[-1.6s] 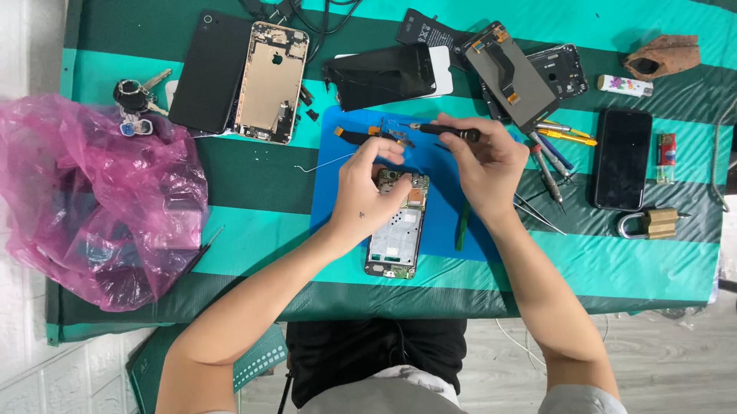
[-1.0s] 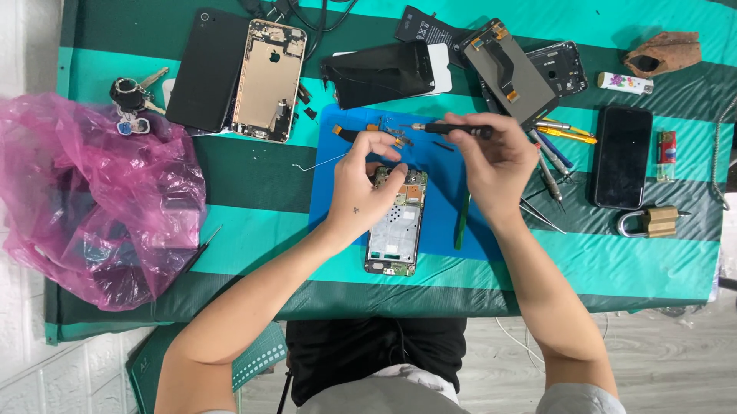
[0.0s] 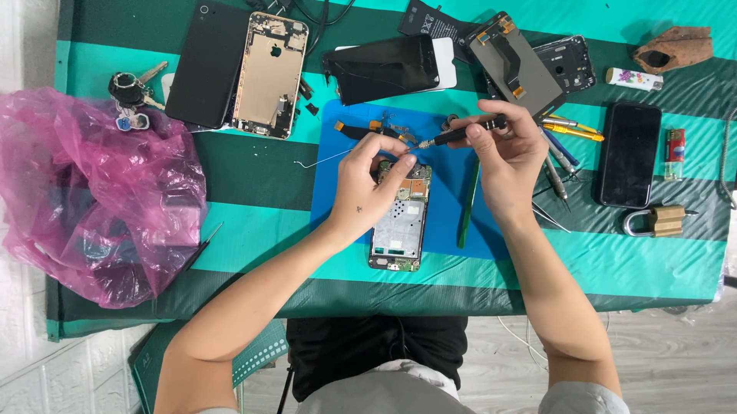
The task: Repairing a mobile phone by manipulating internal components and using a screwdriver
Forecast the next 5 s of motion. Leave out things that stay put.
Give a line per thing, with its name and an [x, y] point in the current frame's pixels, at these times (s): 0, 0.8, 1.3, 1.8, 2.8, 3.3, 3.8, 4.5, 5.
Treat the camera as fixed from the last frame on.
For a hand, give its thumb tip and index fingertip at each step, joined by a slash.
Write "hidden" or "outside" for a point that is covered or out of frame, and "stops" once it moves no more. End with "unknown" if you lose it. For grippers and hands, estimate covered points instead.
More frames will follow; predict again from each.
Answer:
black precision screwdriver: [461, 133] [462, 137] [465, 136] [466, 137] [465, 137] [463, 144] [473, 135] [462, 155] [455, 159]
left hand: [411, 156]/[405, 153] [409, 156]/[408, 157] [409, 158]/[408, 161] [410, 159]/[409, 162] [408, 159]/[408, 164] [410, 160]/[412, 165] [414, 163]/[415, 157] [409, 172]/[405, 140] [410, 176]/[410, 140]
right hand: [468, 124]/[477, 102] [469, 125]/[479, 104] [471, 124]/[480, 101] [473, 124]/[482, 102] [471, 125]/[480, 105] [465, 137]/[480, 106] [454, 143]/[520, 90] [446, 158]/[481, 115] [438, 165]/[463, 128]

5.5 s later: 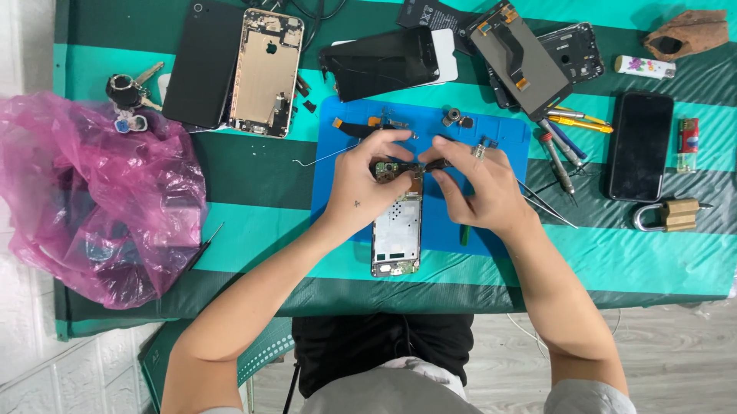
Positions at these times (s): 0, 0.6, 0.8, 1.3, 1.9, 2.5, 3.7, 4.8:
left hand: [407, 173]/[412, 136] [416, 181]/[421, 162] [406, 189]/[416, 160] [402, 187]/[410, 178] [402, 178]/[398, 184] [404, 177]/[397, 183] [401, 178]/[397, 183] [402, 202]/[404, 185]
right hand: [437, 168]/[434, 139] [427, 161]/[427, 139] [430, 164]/[422, 139] [426, 163]/[424, 142] [422, 163]/[416, 140] [423, 166]/[414, 148] [418, 172]/[410, 147] [417, 163]/[415, 151]

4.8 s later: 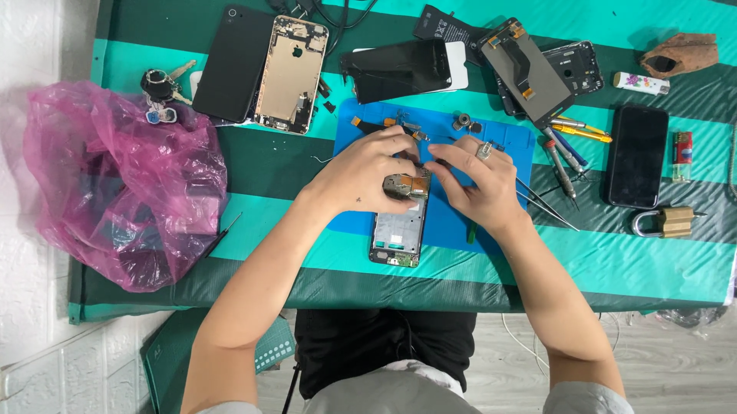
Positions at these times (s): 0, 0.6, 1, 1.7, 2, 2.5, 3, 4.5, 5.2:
black precision screwdriver: [438, 162] [458, 150] [489, 127] [499, 129] [502, 128] [502, 127] [503, 126] [548, 126] [511, 127]
opened phone with exposed circuit board: [401, 212] [408, 209] [424, 205] [433, 208] stops
gold iPhone back housing: [290, 75] [290, 75] [290, 75] [290, 75] [292, 72] [286, 70] [298, 61] [460, 148] [451, 177]
left hand: [414, 197]/[417, 181] [419, 190]/[415, 175] [439, 186]/[426, 180] [313, 111]/[269, 65] [313, 105]/[262, 67] [304, 96]/[298, 94] [294, 85]/[297, 95] [424, 184]/[411, 104] [436, 207]/[448, 179]
right hand: [430, 161]/[430, 148] [449, 156]/[457, 121] [478, 126]/[517, 91] [492, 132]/[512, 90] [491, 131]/[509, 95] [490, 131]/[509, 97] [490, 136]/[510, 98] [511, 132]/[512, 141] [482, 131]/[476, 140]

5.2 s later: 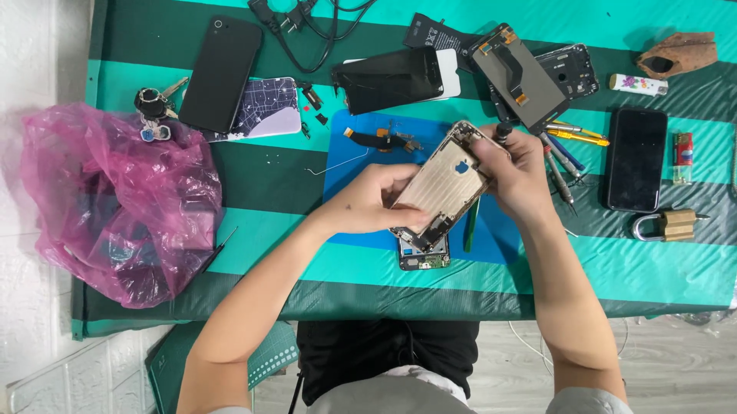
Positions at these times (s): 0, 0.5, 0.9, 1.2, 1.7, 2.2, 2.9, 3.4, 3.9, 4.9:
black precision screwdriver: [503, 135] [455, 163] [451, 164] [408, 255] [434, 205] [425, 198] [398, 207] [398, 208] [394, 220] [391, 214]
opened phone with exposed circuit board: [423, 247] [423, 247] [422, 222] [415, 219] [433, 206] [428, 201] [442, 198] stops
gold iPhone back housing: [443, 186] [332, 95] [352, 161] [351, 178] [365, 196] [373, 196] [371, 201] stops
left hand: [428, 218]/[440, 189] [324, 107]/[322, 85] [331, 169]/[344, 99] [338, 149]/[342, 125] [371, 158]/[337, 158] [385, 168]/[340, 148] [391, 213]/[378, 198] [391, 213]/[381, 204] [394, 210]/[384, 205] [390, 209]/[375, 198]
right hand: [474, 139]/[468, 148] [440, 174]/[443, 162] [424, 181]/[437, 160] [389, 248]/[399, 250] [435, 232]/[407, 192] [416, 207]/[419, 176] [393, 214]/[407, 205] [395, 217]/[405, 208] [388, 228]/[379, 237] [396, 224]/[388, 210]

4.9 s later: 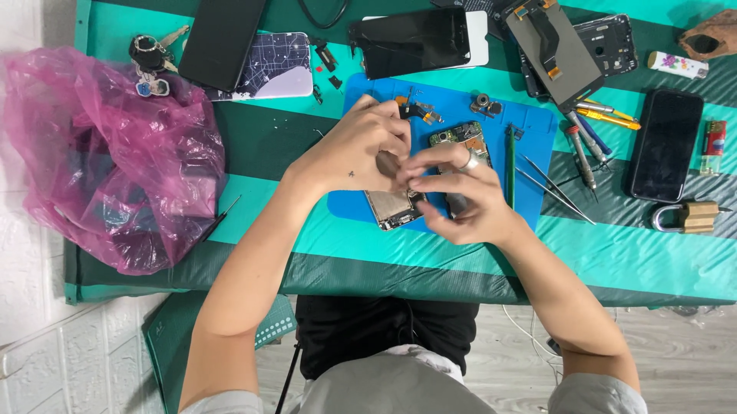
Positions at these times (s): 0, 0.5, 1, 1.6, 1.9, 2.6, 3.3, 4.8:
right hand: [415, 201]/[410, 186] [416, 194]/[408, 181] [410, 195]/[403, 185] [411, 194]/[403, 184] [407, 192]/[398, 183] [411, 189]/[406, 175] [409, 192]/[404, 173] [410, 187]/[405, 164]

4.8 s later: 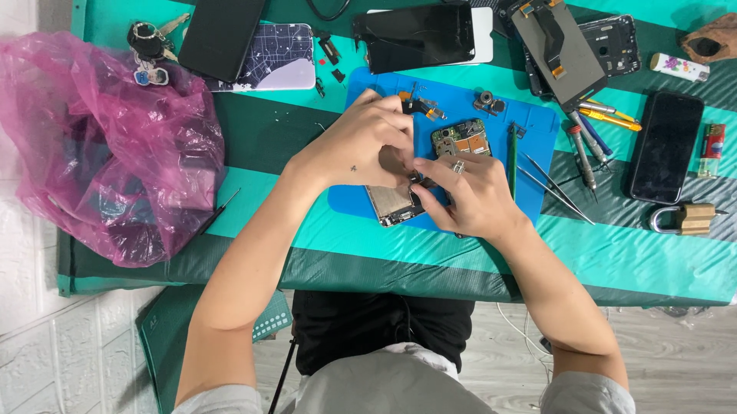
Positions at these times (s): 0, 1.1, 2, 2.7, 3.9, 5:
black precision screwdriver: [417, 178] [415, 189] [416, 187] [419, 176] [420, 177] [506, 139]
left hand: [408, 183]/[403, 171] [415, 184]/[405, 173] [409, 188]/[397, 168] [408, 184]/[402, 173] [408, 184]/[402, 172] [424, 180]/[442, 157]
right hand: [413, 183]/[410, 159] [409, 196]/[400, 182] [415, 195]/[406, 170] [423, 182]/[416, 157] [423, 182]/[419, 156] [485, 140]/[533, 89]

